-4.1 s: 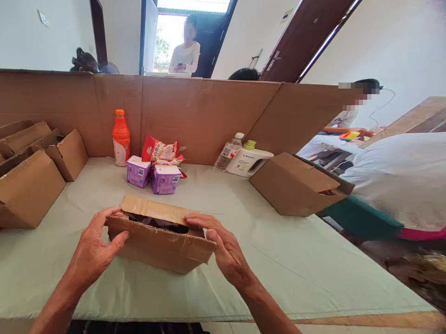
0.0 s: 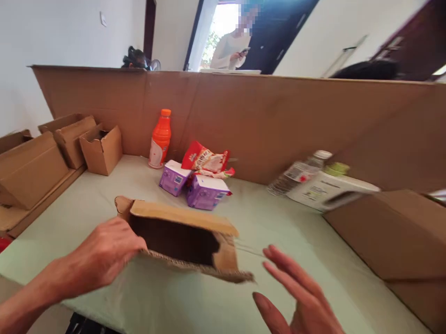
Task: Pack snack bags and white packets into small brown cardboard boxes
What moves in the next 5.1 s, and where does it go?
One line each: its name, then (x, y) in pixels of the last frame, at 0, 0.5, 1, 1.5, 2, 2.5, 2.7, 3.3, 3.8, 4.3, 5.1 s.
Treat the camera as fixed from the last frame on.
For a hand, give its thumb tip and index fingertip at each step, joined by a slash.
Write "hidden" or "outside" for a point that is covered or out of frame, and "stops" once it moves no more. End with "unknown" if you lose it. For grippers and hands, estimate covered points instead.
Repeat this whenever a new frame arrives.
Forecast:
narrow brown cardboard box: (178, 241) (200, 235) (196, 217) (199, 240) (203, 255) (195, 253) (207, 263) (209, 264) (208, 260) (199, 250) (203, 261)
purple and white tissue pack: (207, 192) (207, 192) (207, 192) (205, 188) (209, 193) (214, 223) (220, 255) (171, 240) (180, 241) stops
purple and white tissue pack: (175, 178) (175, 178) (175, 178) (175, 178) (175, 178) (175, 178) (175, 178) (175, 178) (175, 178) (173, 177) (243, 232)
left hand: (133, 243)/(140, 253) (155, 234)/(168, 237) (154, 224)/(171, 229) (145, 240)/(163, 243) (145, 259)/(165, 264) (148, 258)/(166, 261) (149, 267)/(172, 273) (153, 272)/(175, 282) (152, 268)/(173, 276) (152, 268)/(171, 276) (147, 263)/(163, 262)
right hand: (270, 296)/(282, 266) (245, 266)/(235, 257) (211, 191)/(205, 178) (211, 195)/(207, 182) (212, 200)/(212, 183) unknown

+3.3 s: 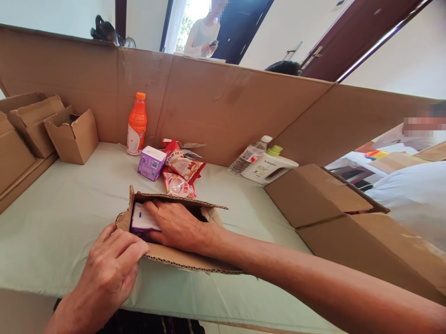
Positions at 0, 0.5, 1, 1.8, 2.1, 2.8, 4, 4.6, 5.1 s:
narrow brown cardboard box: (178, 234) (177, 231) (170, 225) (175, 234) (169, 228) (169, 226) (171, 227) (172, 226) (176, 226)
purple and white tissue pack: (152, 162) (152, 162) (149, 164) (204, 203) (207, 208) (194, 205) (184, 219) (192, 222) (201, 219)
left hand: (129, 249)/(150, 254) (129, 246)/(147, 249) (129, 247)/(146, 250) (125, 244)/(139, 241) (127, 241)/(138, 241) (128, 239)/(138, 240) (130, 239)/(139, 240) (131, 237)/(144, 235) (135, 238)/(135, 227)
right hand: (151, 234)/(145, 214) (166, 173)/(160, 173) (148, 164)/(149, 151) (214, 208)/(217, 168) (212, 219)/(201, 184) (199, 218)/(179, 193) (200, 224)/(189, 217) (210, 225)/(202, 227) (224, 216)/(208, 214)

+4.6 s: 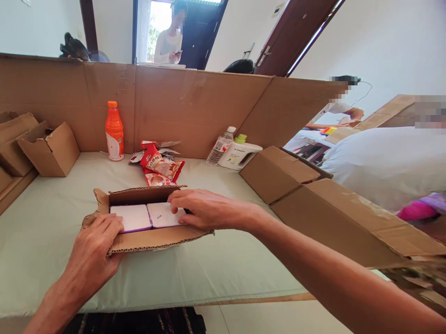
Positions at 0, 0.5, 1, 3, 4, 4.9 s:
narrow brown cardboard box: (150, 223) (154, 221) (155, 215) (269, 166) (260, 166) (250, 175)
left hand: (112, 239)/(124, 235) (113, 239)/(112, 228) (117, 227)/(114, 214) unknown
right hand: (184, 216)/(178, 219) (192, 205)/(180, 206) (194, 202)/(180, 197) (267, 180)/(295, 169) (255, 200)/(257, 195) (250, 205)/(248, 205)

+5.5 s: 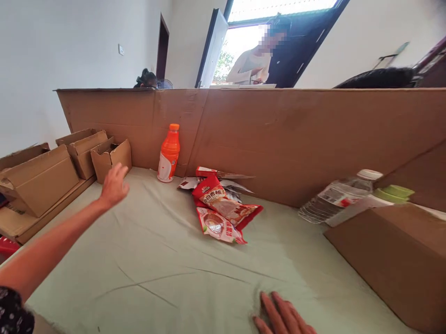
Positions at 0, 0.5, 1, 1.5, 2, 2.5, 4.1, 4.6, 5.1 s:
small brown cardboard box: (113, 160) (125, 165) (166, 265) (164, 269) (161, 284) (162, 302) hidden hidden (178, 271)
red snack bag with clear window: (220, 173) (220, 173) (220, 173) (220, 173) (220, 173) (220, 173) (218, 168) (236, 157) hidden
left hand: (133, 183)/(132, 170) (118, 158)/(114, 167) (114, 271)/(126, 279) (114, 283)/(124, 279) (98, 315)/(112, 314) outside unknown

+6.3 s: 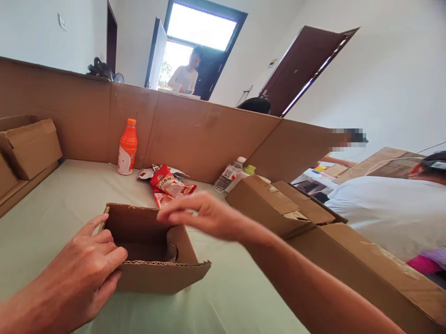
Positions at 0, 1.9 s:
left hand: (114, 262)/(116, 279) (120, 277)/(133, 281)
right hand: (167, 215)/(156, 219) (213, 197)/(209, 198)

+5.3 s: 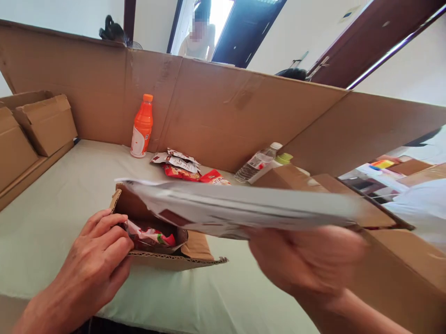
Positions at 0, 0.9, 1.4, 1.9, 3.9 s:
small brown cardboard box: (164, 237) (164, 229) (162, 226) (157, 229) (228, 255)
white printed packet: (237, 208) (145, 222) (149, 220) (153, 220) hidden
left hand: (126, 245)/(135, 253) (123, 248)/(133, 258) (125, 241)/(133, 249) (119, 245)/(111, 210) (174, 251)/(191, 228)
right hand: (216, 221)/(201, 233) (158, 225)/(142, 215) (158, 209)/(150, 204) (210, 216)/(189, 223) (273, 308)/(267, 251)

